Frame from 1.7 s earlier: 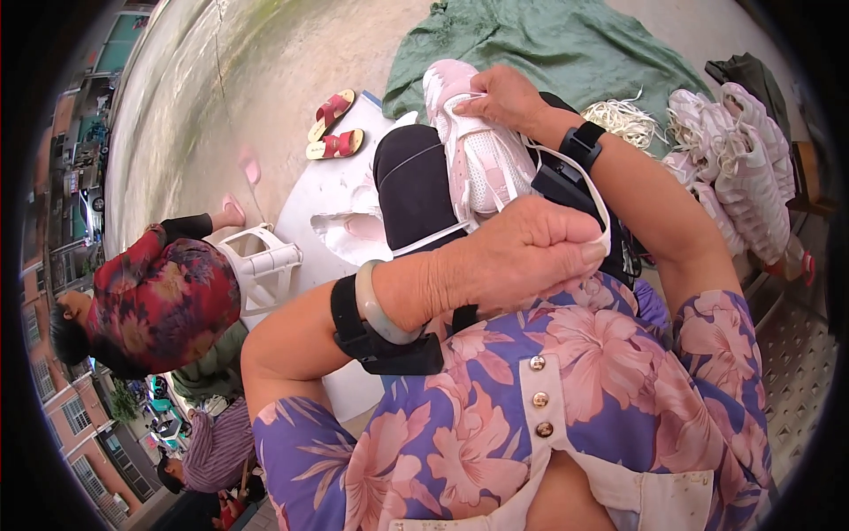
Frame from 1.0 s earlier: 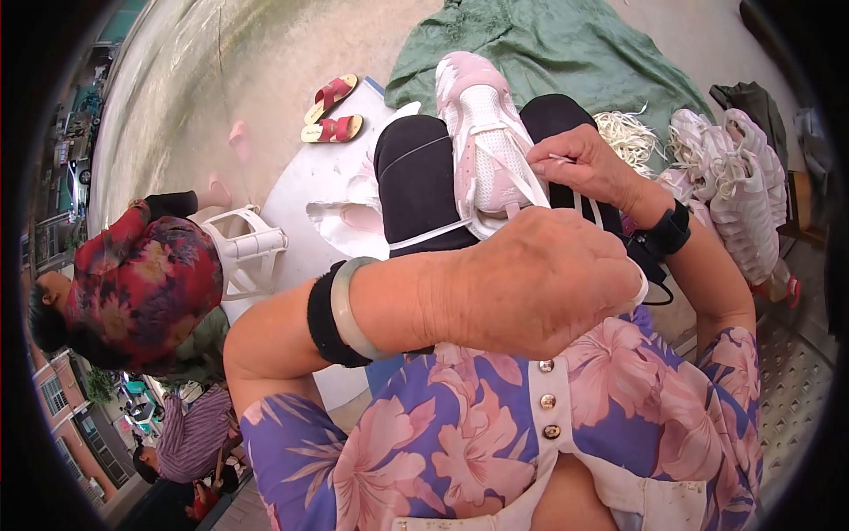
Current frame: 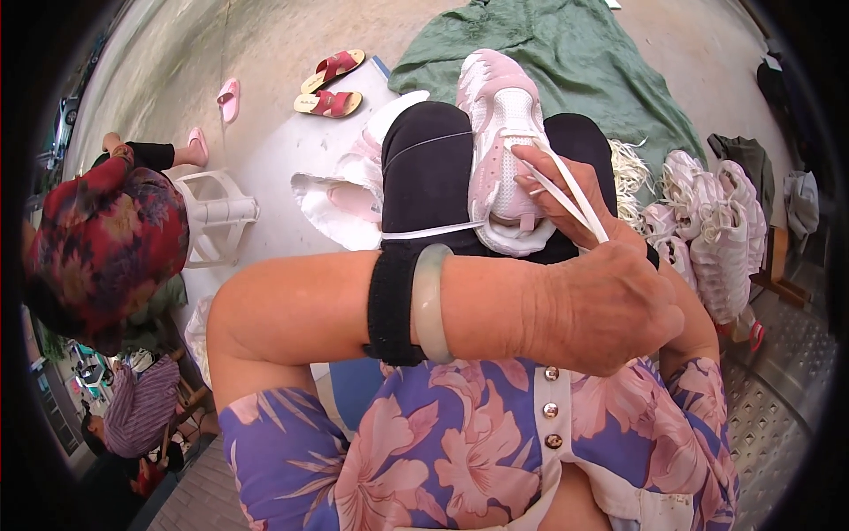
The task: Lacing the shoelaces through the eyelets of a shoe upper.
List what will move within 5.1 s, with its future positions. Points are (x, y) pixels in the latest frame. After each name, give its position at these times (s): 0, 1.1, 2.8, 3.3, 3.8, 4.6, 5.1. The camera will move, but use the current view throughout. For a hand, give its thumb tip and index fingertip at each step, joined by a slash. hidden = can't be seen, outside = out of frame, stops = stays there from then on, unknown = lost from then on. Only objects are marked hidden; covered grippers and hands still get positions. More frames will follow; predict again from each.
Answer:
pink and white shoe upper: (505, 149) (531, 137) (510, 153) (508, 151) (502, 155) (518, 148) (516, 150)
white flat shoelace: (564, 183) (557, 200) (513, 154) (508, 147) (503, 148) (517, 136) (517, 143)
left hand: (624, 337)/(633, 327) (505, 174)/(522, 154) (426, 182)/(432, 171) (195, 151)/(198, 135) (135, 93)/(140, 100) (525, 168)/(529, 166) (506, 142)/(512, 151)
right hand: (522, 182)/(515, 150) (583, 273)/(588, 266) (637, 167)/(639, 158) unknown

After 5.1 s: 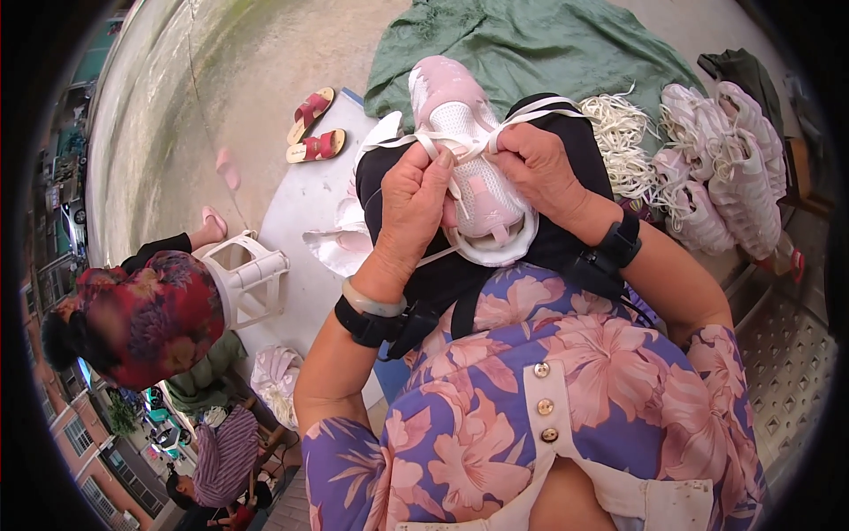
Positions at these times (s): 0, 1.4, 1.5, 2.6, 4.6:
white flat shoelace: (467, 149) (467, 147) (466, 147) (468, 149) (480, 160)
left hand: (449, 157)/(461, 161) (428, 162)/(426, 159) (429, 163)/(427, 159) (468, 187)/(433, 162) (433, 161)/(424, 132)
right hand: (492, 152)/(491, 146) (502, 154)/(513, 154) (503, 153)/(513, 154) (508, 147)/(508, 143) (532, 184)/(527, 156)

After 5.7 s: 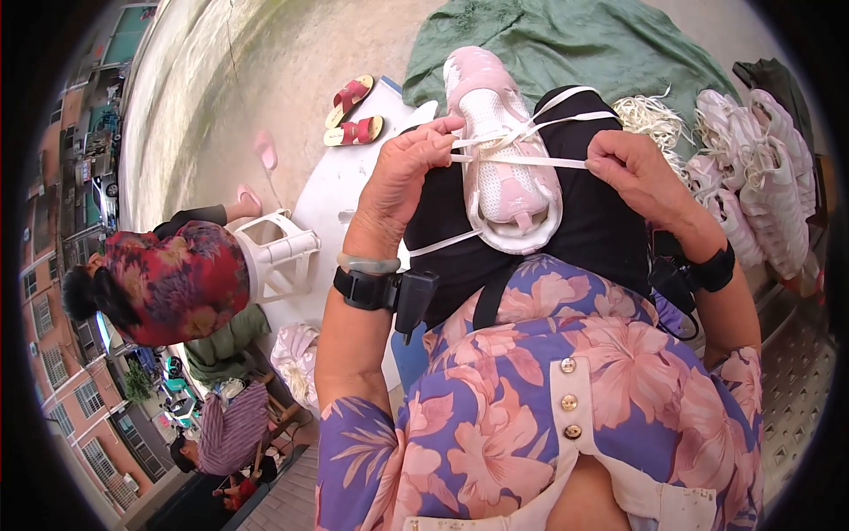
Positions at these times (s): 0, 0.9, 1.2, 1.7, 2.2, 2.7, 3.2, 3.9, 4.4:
pink and white shoe upper: (499, 149) (494, 126) (501, 125) (503, 119) (502, 149) (496, 151) (501, 150) stops
white flat shoelace: (504, 146) (527, 133) (525, 130) (538, 125) (484, 158) (494, 154) (506, 151) (506, 151) (517, 155)
left hand: (438, 135)/(447, 146) (505, 156)/(505, 148) (509, 158)/(504, 149) (512, 159)/(511, 153) (308, 297)/(306, 299) (449, 185)/(450, 165) (473, 175)/(489, 153) (477, 171)/(491, 148) (487, 154)/(484, 152)
right hand: (594, 162)/(603, 168) (523, 183)/(526, 140) (538, 167)/(537, 145) (540, 161)/(526, 134) (549, 161)/(548, 135) (514, 146)/(510, 134) (529, 141)/(539, 147) (523, 142)/(531, 144) (520, 136)/(526, 141)

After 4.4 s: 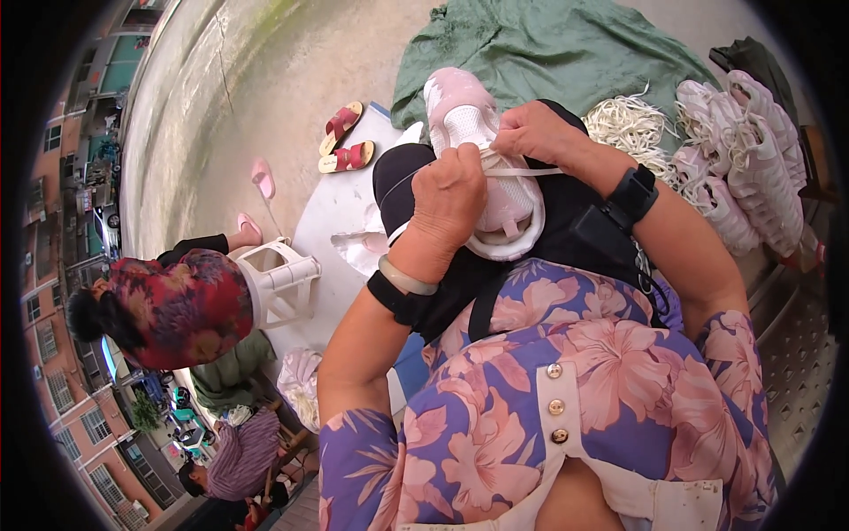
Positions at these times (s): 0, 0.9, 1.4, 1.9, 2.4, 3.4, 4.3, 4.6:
white flat shoelace: (497, 165) (481, 163) (469, 172) (463, 170) (460, 171) (470, 169) (472, 159) (471, 157)
left hand: (469, 167)/(465, 165) (403, 235)/(397, 241) (351, 262)/(346, 261) (375, 250)/(370, 228) (345, 244)/(343, 246) (286, 318)/(292, 324) (427, 171)/(431, 179) (430, 177)/(426, 179)
right hand: (498, 146)/(505, 151) (503, 147)/(505, 142) (525, 177)/(526, 163) (494, 163)/(496, 144) (497, 165)/(502, 150) (735, 86)/(733, 88) (514, 142)/(513, 145) (508, 139)/(508, 139)

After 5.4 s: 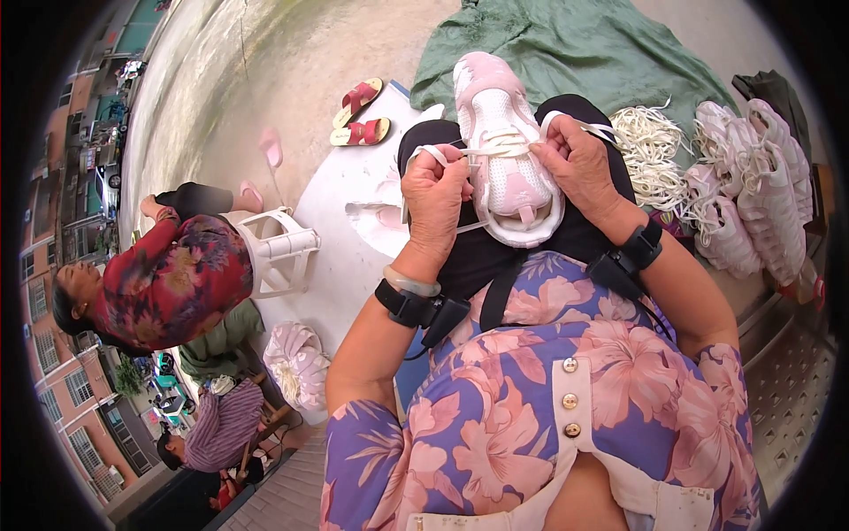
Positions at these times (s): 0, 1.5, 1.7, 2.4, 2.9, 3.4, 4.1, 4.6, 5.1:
pink and white shoe upper: (504, 149) (498, 138) (497, 128) (489, 109) (494, 126) stops
white flat shoelace: (501, 147) (501, 133) (498, 119) (467, 132) (501, 125) (522, 123) (506, 126) stops
left hand: (464, 160)/(463, 156) (487, 188)/(467, 146) (472, 159)/(459, 127) (475, 150)/(470, 129) (472, 159)/(468, 128) (475, 135)/(457, 108) (444, 123)/(447, 127) (463, 111)/(471, 132) (472, 141)/(471, 125)
right hand: (536, 148)/(548, 139) (537, 158)/(546, 141) (537, 131)/(545, 125) (489, 143)/(494, 137) (572, 144)/(577, 142) (658, 186)/(658, 175) (572, 159)/(562, 133) (557, 148)/(555, 139) (567, 147)/(577, 159)

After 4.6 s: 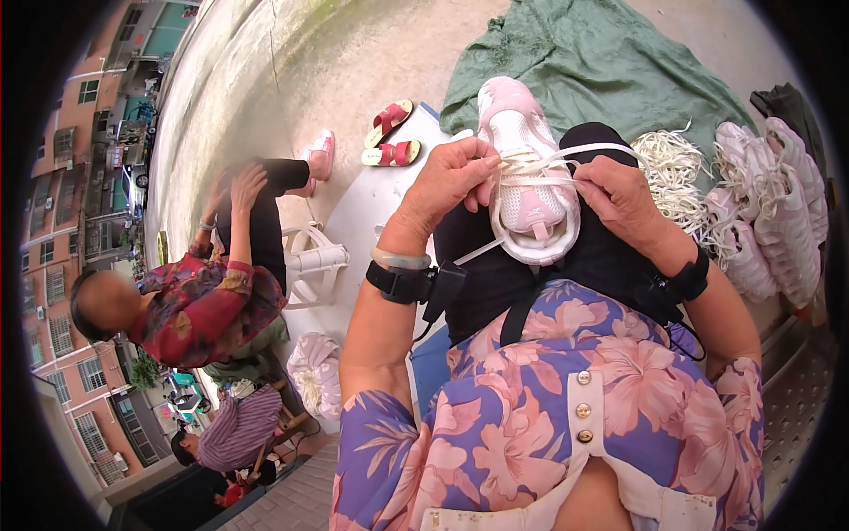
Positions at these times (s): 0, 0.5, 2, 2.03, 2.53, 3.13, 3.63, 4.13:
white flat shoelace: (533, 169) (534, 170) (557, 160) (554, 158) (525, 173) (523, 174) (529, 177) (525, 184)
left hand: (495, 156)/(502, 173) (503, 182)/(501, 164) (536, 183)/(533, 173) (537, 182)/(535, 171) (399, 235)/(397, 236) (448, 218)/(440, 207) (505, 201)/(494, 200) (437, 227)/(431, 238)
right hand: (580, 189)/(579, 180) (590, 188)/(598, 197) (560, 200)/(553, 175) (561, 199)/(554, 174) (565, 207)/(560, 175) (564, 171)/(569, 161) (558, 159)/(563, 176) (561, 163)/(559, 168)

